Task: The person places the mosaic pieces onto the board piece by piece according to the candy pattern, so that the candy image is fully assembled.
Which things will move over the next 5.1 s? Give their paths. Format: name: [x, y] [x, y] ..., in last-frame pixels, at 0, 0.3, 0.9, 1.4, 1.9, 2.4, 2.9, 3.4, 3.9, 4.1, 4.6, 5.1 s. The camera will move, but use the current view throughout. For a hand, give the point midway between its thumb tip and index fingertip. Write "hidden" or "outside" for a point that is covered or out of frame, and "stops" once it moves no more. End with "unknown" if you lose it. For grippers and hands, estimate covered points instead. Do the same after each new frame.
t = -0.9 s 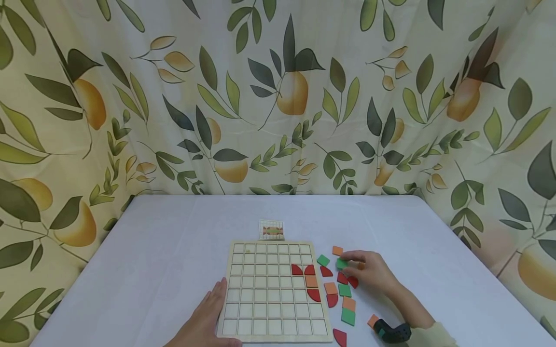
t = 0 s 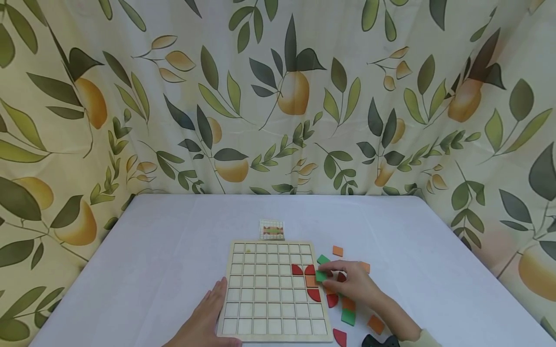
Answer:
green square tile: [321, 277] [315, 276] [302, 280] stops
right hand: [329, 275] [321, 276] [309, 279] [308, 280] [307, 280] [307, 281] [307, 281] [309, 279] [329, 277] [338, 276] [355, 278] [360, 280]

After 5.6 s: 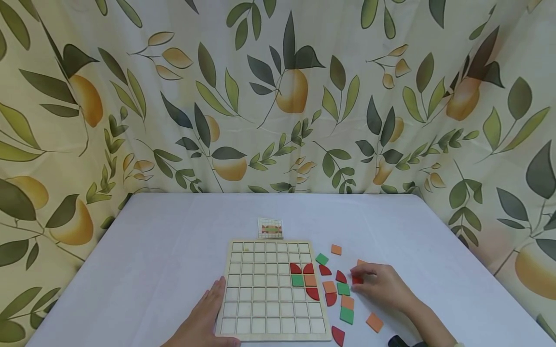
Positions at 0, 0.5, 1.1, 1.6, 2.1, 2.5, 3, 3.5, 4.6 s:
red quarter-circle tile: [357, 280] [356, 282] [343, 281] [325, 285] [308, 293] [303, 294] [300, 294] stops
right hand: [359, 279] [359, 280] [345, 280] [328, 286] [312, 293] [310, 293] [307, 294] stops

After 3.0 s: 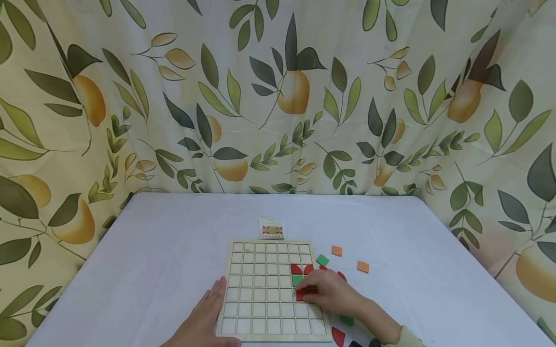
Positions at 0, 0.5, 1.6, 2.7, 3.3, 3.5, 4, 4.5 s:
right hand: [308, 295] [305, 294] [307, 291] [333, 257] [343, 250] stops

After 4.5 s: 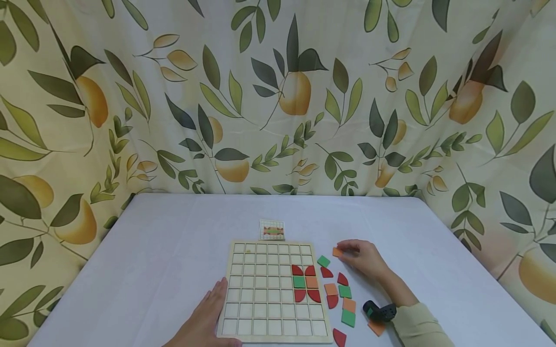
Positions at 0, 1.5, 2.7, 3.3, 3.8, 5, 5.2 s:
orange square tile: [338, 252] [305, 260] [287, 269] stops
right hand: [347, 250] [312, 259] [295, 267] [294, 268] [295, 268] [311, 265] [321, 268]

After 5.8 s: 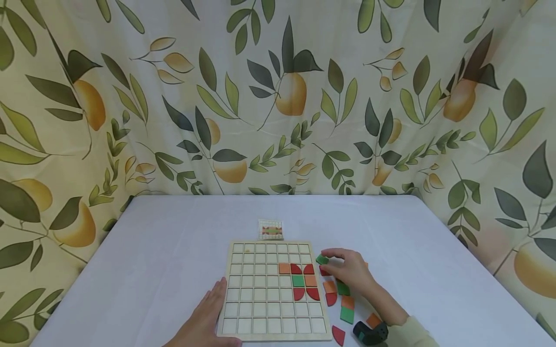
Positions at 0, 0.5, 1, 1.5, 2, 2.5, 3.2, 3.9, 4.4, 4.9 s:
green square tile: [322, 259] [323, 258] [322, 257] [323, 257] [325, 258] [320, 256] [302, 265] [292, 273] [288, 280] [286, 280]
right hand: [330, 259] [328, 255] [329, 254] [330, 255] [334, 256] [329, 254] [311, 262] [301, 272] [297, 278] [295, 280]

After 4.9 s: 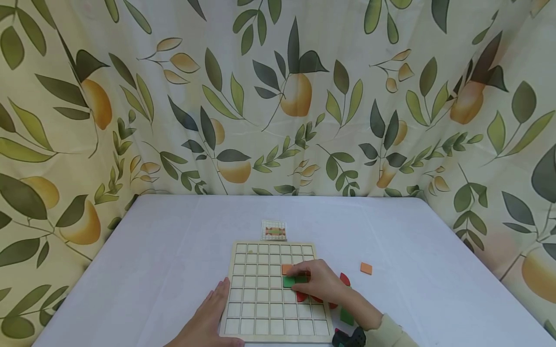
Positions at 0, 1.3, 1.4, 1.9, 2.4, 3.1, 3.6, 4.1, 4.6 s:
orange square tile: [367, 268] [367, 268] [367, 268] [367, 268] [367, 268] [366, 267] [366, 268] [365, 267] [345, 268]
right hand: [298, 281] [315, 272] [319, 272] [339, 268] [355, 268] [370, 265] [373, 264] [372, 264] [351, 264]

